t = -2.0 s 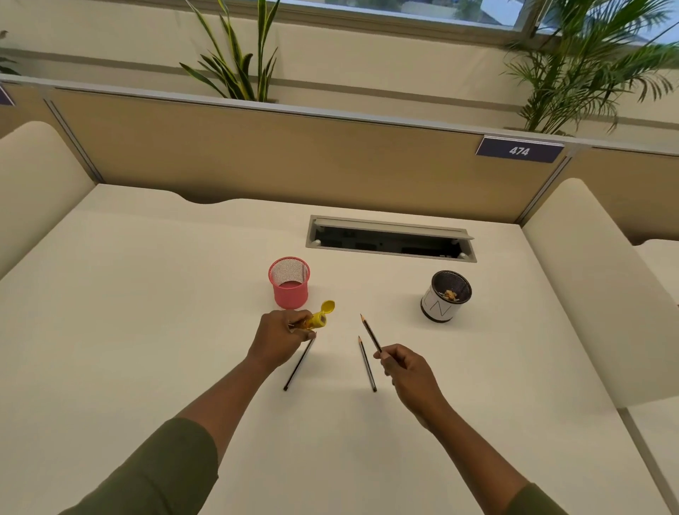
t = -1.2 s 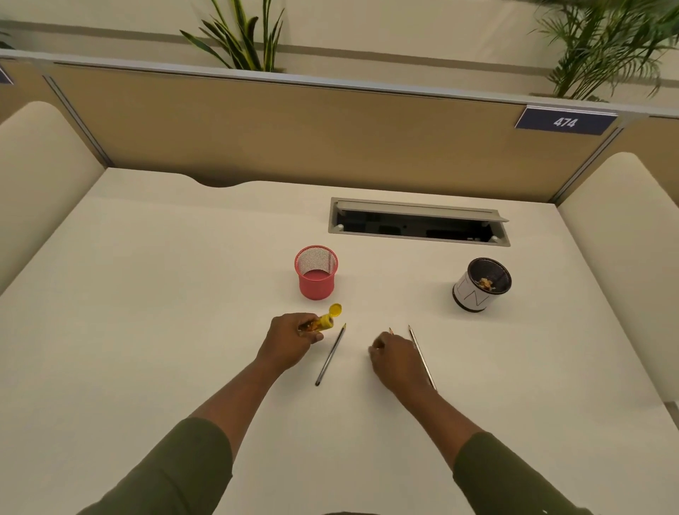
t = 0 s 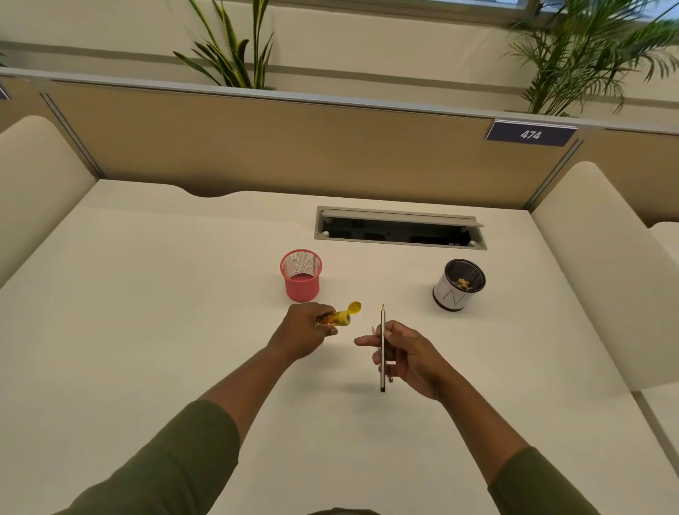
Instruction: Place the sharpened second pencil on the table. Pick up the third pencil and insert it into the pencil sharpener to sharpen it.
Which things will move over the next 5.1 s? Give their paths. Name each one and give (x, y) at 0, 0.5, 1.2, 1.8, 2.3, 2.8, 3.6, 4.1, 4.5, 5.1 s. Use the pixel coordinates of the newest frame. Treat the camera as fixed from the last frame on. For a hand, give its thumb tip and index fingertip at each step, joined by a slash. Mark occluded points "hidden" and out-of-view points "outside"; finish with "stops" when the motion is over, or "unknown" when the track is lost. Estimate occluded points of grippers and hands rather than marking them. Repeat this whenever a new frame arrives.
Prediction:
yellow pencil sharpener: (338, 317) (355, 313) (355, 314) (352, 312) (347, 308) (344, 311) (342, 305) (343, 299) (339, 300) (342, 305)
black and silver pencil: (383, 347) (390, 332) (394, 323) (381, 325) (378, 315) (376, 319) (378, 319) (371, 314) (370, 306) (372, 321)
left hand: (334, 330)/(335, 319) (349, 324)/(354, 310) (346, 324)/(353, 312) (339, 315)/(353, 305) (330, 311)/(345, 301) (325, 313)/(341, 304) (326, 308)/(341, 301) (324, 302)/(339, 295) (327, 306)/(336, 290) (321, 308)/(340, 302)
right hand: (385, 332)/(377, 337) (395, 330)/(390, 339) (401, 328)/(401, 317) (387, 321)/(389, 343) (387, 321)/(404, 330) (384, 325)/(389, 325) (382, 320)/(385, 325) (382, 310)/(379, 325) (382, 314)/(390, 317) (379, 313)/(376, 338)

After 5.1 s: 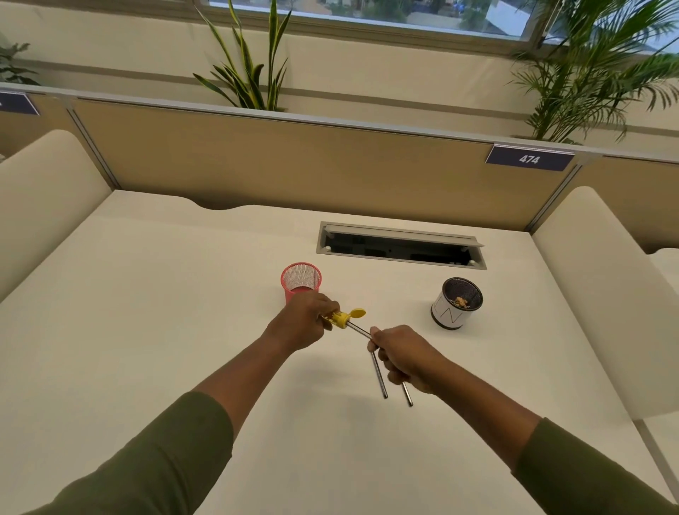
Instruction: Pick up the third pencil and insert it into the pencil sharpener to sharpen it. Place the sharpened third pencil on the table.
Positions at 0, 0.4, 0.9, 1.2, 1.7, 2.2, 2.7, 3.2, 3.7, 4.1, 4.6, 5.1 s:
yellow pencil sharpener: (338, 317) (341, 322) (341, 319) (339, 318) (339, 318) (340, 314) (333, 315) (330, 325) (328, 326) (326, 324) (341, 329) (343, 326)
black and silver pencil: (366, 334) (365, 327) (366, 333) (365, 326) (367, 335) (364, 327) (372, 334) (378, 342) (363, 360) (360, 364) (368, 383) (368, 383)
left hand: (318, 320)/(336, 315) (330, 329)/(339, 317) (321, 321)/(338, 317) (324, 322)/(336, 310) (322, 321)/(337, 314) (324, 317)/(338, 311) (320, 321)/(332, 311) (324, 339)/(328, 319) (323, 340)/(333, 332) (323, 340)/(332, 331) (335, 346)/(344, 339) (342, 339)/(347, 338)
right hand: (374, 327)/(370, 351) (377, 328)/(390, 334) (373, 330)/(371, 348) (377, 336)/(386, 338) (371, 328)/(369, 346) (373, 328)/(378, 342) (379, 328)/(373, 353) (382, 352)/(372, 362) (362, 368)/(368, 368) (357, 369)/(367, 370) (358, 310)/(350, 314) (350, 325)/(348, 316)

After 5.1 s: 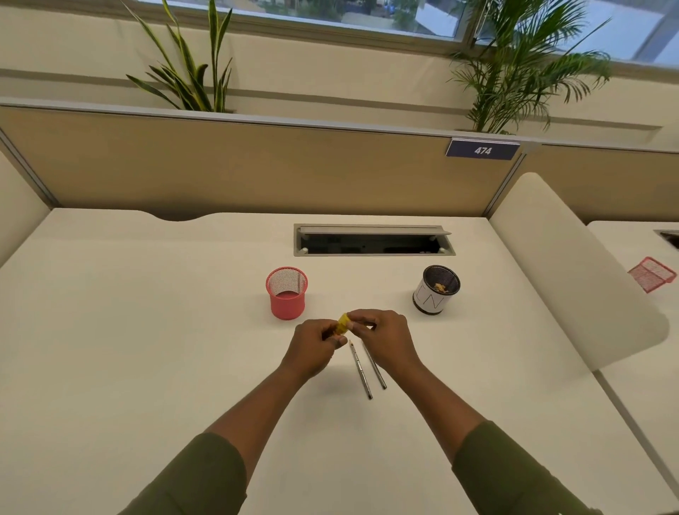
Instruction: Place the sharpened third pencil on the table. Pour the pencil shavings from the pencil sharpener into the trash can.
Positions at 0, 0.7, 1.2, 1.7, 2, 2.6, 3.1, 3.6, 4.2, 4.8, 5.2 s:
yellow pencil sharpener: (342, 325) (422, 287) (444, 260) (445, 258) (443, 259) (445, 255) (444, 260) (444, 268) (446, 264) stops
left hand: (341, 338)/(345, 336) (430, 294)/(427, 289) (447, 257)/(448, 257) (446, 258)/(446, 258) (441, 265)/(442, 257) (445, 265)/(439, 260) (440, 265)/(436, 257) (443, 271)/(442, 258) (448, 268)/(445, 252) (449, 268)/(445, 259) (450, 268)/(448, 254)
right hand: (349, 322)/(346, 315) (424, 276)/(428, 282) (444, 245)/(445, 254) (445, 244)/(447, 250) (444, 245)/(445, 251) (451, 249)/(446, 245) (458, 262)/(453, 251) (457, 267)/(453, 256) stops

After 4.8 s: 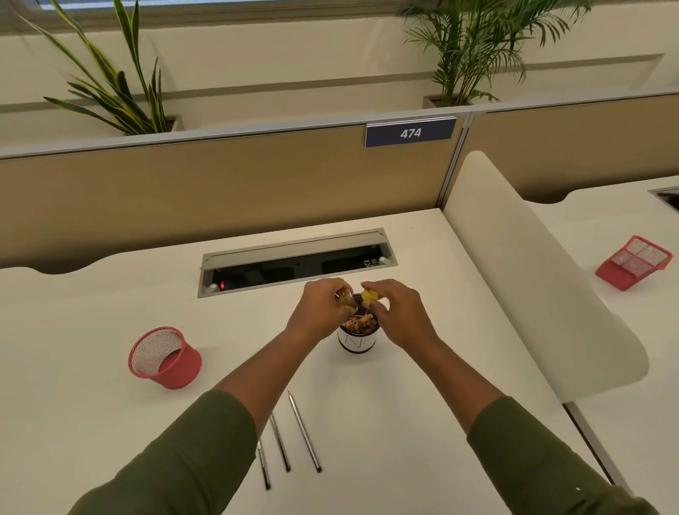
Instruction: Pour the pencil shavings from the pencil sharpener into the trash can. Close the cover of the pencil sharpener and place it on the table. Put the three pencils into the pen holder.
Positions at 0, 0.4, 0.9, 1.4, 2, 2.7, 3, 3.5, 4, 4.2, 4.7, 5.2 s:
yellow pencil sharpener: (354, 298) (354, 298) (347, 310) (310, 355) (242, 405) (251, 407) (299, 402) (315, 411) hidden hidden hidden (291, 475)
black and silver pencil: (304, 431) (304, 431) (304, 431) (304, 431) (304, 431) (304, 431) (304, 431) (304, 431) (289, 403) (288, 401) (282, 430) (191, 388)
black and silver pencil: (279, 440) (279, 440) (279, 440) (279, 440) (279, 440) (279, 440) (279, 440) (279, 440) (278, 440) (279, 437) (264, 433) (180, 384)
black and silver pencil: (263, 463) (263, 463) (263, 463) (263, 463) (263, 463) (263, 463) (263, 463) (263, 463) (267, 441) (262, 447) (250, 448) (163, 377)
left hand: (356, 305)/(353, 292) (357, 305)/(353, 287) (337, 310)/(330, 296) (311, 340)/(308, 329) (268, 376)/(274, 359) (281, 389)/(286, 368) (258, 413)/(261, 422) (241, 435)/(234, 433) (261, 417)/(253, 418) (265, 415)/(258, 413) (258, 422)/(253, 420) (168, 369)/(160, 364)
right hand: (368, 299)/(363, 282) (365, 304)/(362, 287) (379, 315)/(378, 302) (334, 346)/(336, 326) (287, 374)/(289, 353) (284, 364)/(296, 353) (312, 375)/(320, 366) (322, 406)/(338, 394) (301, 434)/(295, 424) (307, 445)/(296, 433) (269, 404)/(271, 409) (176, 381)/(182, 371)

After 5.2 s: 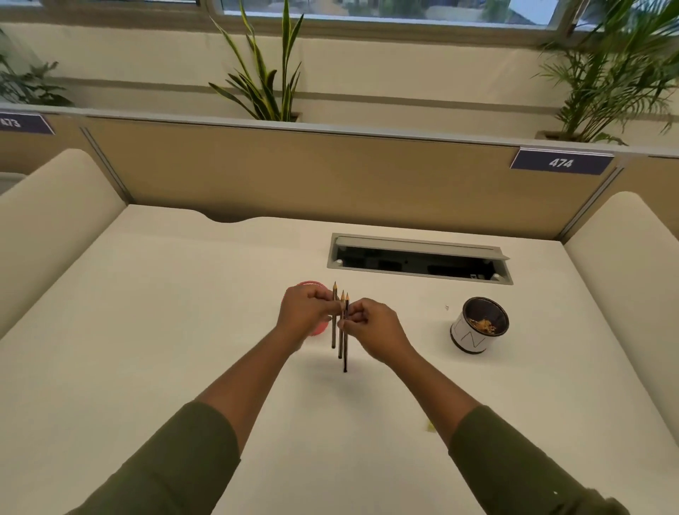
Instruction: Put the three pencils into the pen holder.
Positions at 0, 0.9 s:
black and silver pencil: (346, 333) (314, 299)
black and silver pencil: (342, 327) (308, 300)
black and silver pencil: (334, 316) (301, 298)
left hand: (341, 311)/(336, 306) (300, 278)/(303, 278)
right hand: (341, 323)/(346, 317) (309, 283)/(313, 284)

